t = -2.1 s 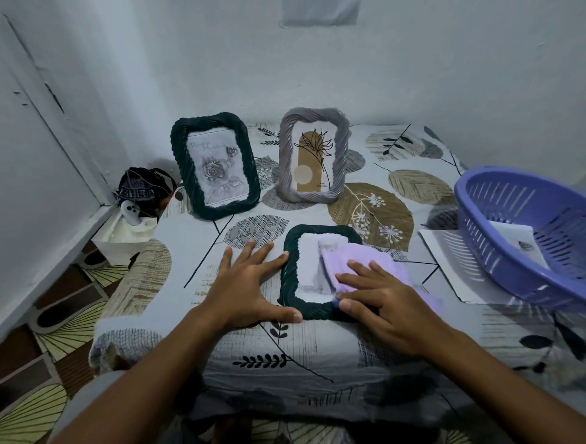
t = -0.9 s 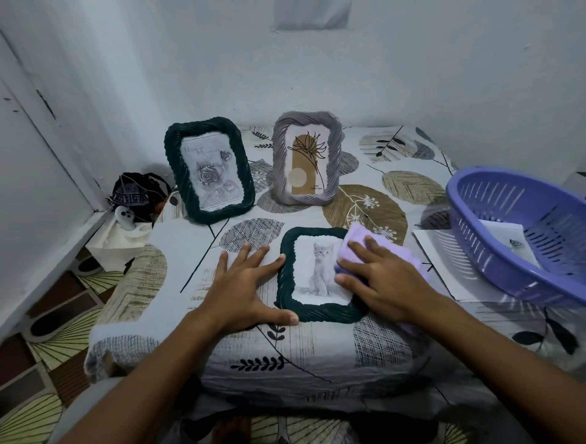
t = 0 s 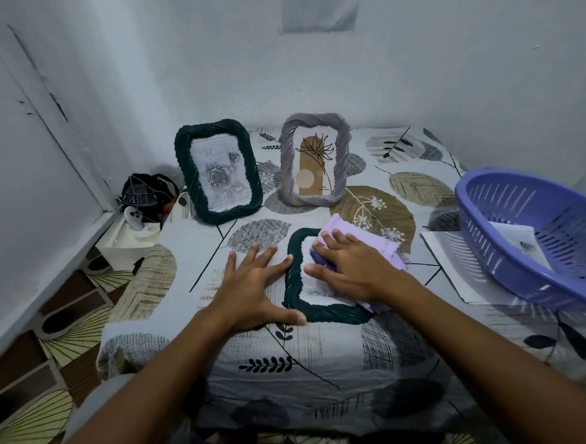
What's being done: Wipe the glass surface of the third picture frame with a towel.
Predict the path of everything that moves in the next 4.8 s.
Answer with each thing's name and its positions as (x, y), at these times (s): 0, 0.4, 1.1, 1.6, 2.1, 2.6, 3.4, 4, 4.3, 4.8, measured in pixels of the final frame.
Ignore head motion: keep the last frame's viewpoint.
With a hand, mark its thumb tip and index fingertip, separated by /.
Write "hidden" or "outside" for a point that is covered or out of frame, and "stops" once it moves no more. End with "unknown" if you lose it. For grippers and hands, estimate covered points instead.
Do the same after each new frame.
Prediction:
purple cloth: (362, 249) (361, 279) (368, 290) (332, 249) (237, 263) (204, 285) (198, 280) (187, 275) stops
green frame with cat picture: (328, 276) (328, 276) (328, 276) (328, 276) (328, 276) (328, 276) (328, 276) (328, 276) (330, 274) (332, 261)
left hand: (307, 320)/(293, 252) (307, 320)/(293, 252) (308, 323)/(292, 251) (280, 227)/(296, 232) (190, 253)/(188, 244) (176, 266)/(175, 274) (187, 239)/(184, 238) (216, 224)/(206, 221) (296, 240)/(287, 240) (291, 238)/(286, 225)
right hand: (304, 267)/(311, 238) (322, 324)/(305, 287) (368, 335)/(362, 297) (356, 224)/(318, 222) (257, 241)/(238, 242) (219, 284)/(210, 276) (203, 294)/(210, 287) (253, 239)/(268, 252) (353, 223)/(360, 239) (365, 241)/(367, 230)

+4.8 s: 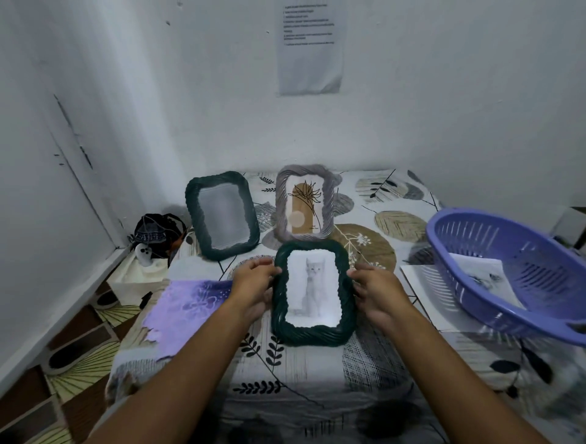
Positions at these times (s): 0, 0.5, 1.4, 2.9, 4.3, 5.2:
green frame with cat picture: (314, 292) (340, 248) (389, 203) (382, 210) (387, 206) (387, 206)
stack of paper rose prints: (436, 298) (436, 298) (436, 298) (436, 298) (447, 307) (434, 291)
purple plastic basket: (508, 273) (508, 273) (508, 273) (508, 273) (526, 266) (533, 262)
left hand: (281, 273)/(277, 261) (303, 224)/(319, 243) (376, 152)/(379, 179) (371, 159)/(365, 170) (427, 297)/(418, 269) (412, 288)/(410, 271)
right hand: (345, 275)/(347, 265) (373, 239)/(376, 231) (413, 163)/(404, 181) (409, 168)/(407, 179) (441, 272)/(445, 273) (444, 272)/(448, 269)

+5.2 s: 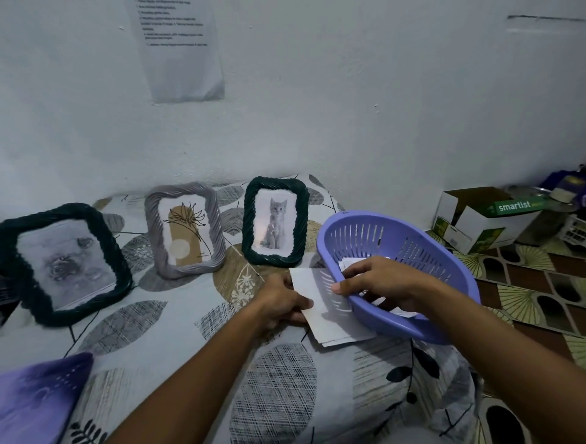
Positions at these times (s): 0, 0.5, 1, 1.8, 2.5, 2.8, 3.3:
stack of paper rose prints: (328, 308) (255, 297) (242, 309) (357, 245) (385, 283) stops
purple plastic basket: (396, 273) (403, 296) (403, 296) (403, 296) (414, 277) (416, 277) (405, 273)
left hand: (309, 307)/(308, 287) (238, 298)/(235, 265) (244, 241)/(264, 262) (315, 247)/(314, 244) (336, 274)/(336, 271) (337, 273)/(336, 270) (332, 269)/(334, 266)
right hand: (330, 289)/(337, 282) (276, 267)/(279, 276) (251, 272)/(247, 282) (366, 240)/(365, 235) (386, 271)/(402, 266) (432, 223)/(433, 225) (430, 248)/(423, 258)

